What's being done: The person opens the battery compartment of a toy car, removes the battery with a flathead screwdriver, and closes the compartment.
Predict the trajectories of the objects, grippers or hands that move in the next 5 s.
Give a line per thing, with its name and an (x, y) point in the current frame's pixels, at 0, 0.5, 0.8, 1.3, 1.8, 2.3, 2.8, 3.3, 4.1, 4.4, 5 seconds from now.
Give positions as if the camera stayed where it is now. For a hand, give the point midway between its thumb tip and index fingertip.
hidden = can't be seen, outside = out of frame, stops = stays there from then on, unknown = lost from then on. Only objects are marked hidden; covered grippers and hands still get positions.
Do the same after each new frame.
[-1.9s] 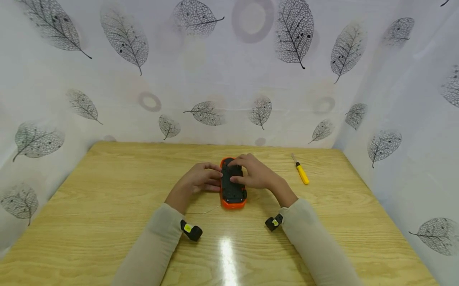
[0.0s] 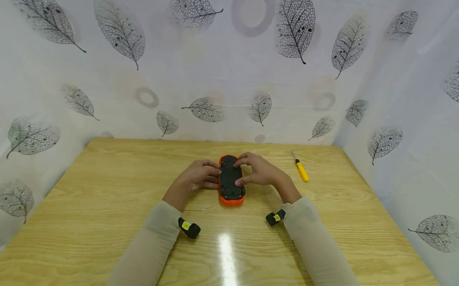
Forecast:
black battery cover: (231, 176) (231, 177) (231, 177) (231, 177) (231, 177) (231, 177) (231, 176) (231, 175) (233, 174) (233, 173) (237, 165)
right hand: (234, 175) (234, 176) (235, 176) (234, 176) (235, 176) (234, 175) (234, 174) (235, 172) (236, 168) (237, 165) (248, 157)

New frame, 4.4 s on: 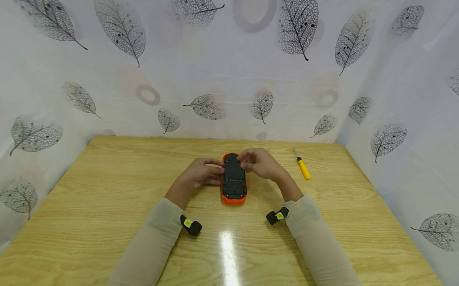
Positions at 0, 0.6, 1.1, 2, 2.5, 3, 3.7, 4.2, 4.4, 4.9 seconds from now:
black battery cover: (235, 171) (239, 163) (262, 156) (270, 161) stops
right hand: (239, 163) (249, 155) (270, 149) (275, 154) (275, 157) (275, 157) (276, 157) (284, 152) (291, 150) (305, 155)

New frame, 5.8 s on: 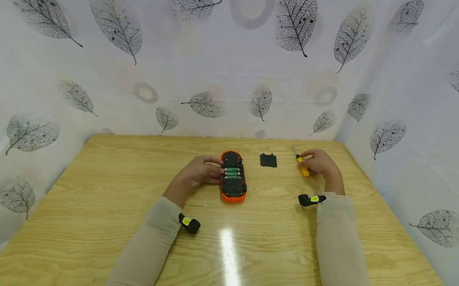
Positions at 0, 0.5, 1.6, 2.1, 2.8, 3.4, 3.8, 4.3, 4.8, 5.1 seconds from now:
yellow-handled screwdriver: (301, 163) (301, 162) (282, 152) (269, 156) (258, 163) (254, 160) stops
right hand: (300, 160) (300, 160) (281, 152) (265, 153) (257, 162) (254, 159) stops

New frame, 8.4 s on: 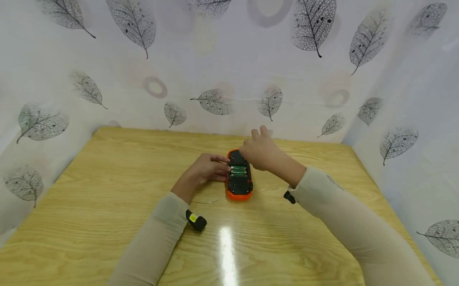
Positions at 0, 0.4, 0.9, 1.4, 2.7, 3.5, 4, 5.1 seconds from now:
yellow-handled screwdriver: (260, 159) (257, 158) (263, 159) (265, 161) (257, 162) (268, 165) (268, 164) (262, 164)
right hand: (251, 159) (261, 160) (260, 162) (262, 164) (259, 165) (265, 170) (265, 169) (260, 167)

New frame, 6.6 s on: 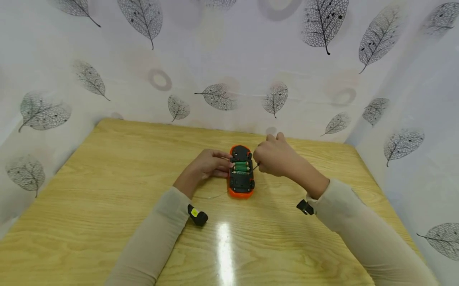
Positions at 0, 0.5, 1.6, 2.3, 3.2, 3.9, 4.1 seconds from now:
yellow-handled screwdriver: (259, 164) (262, 162) (271, 165) (273, 168) (293, 164) (300, 161) (298, 163)
right hand: (266, 162) (264, 165) (268, 169) (270, 170) (290, 163) (296, 158) (295, 159)

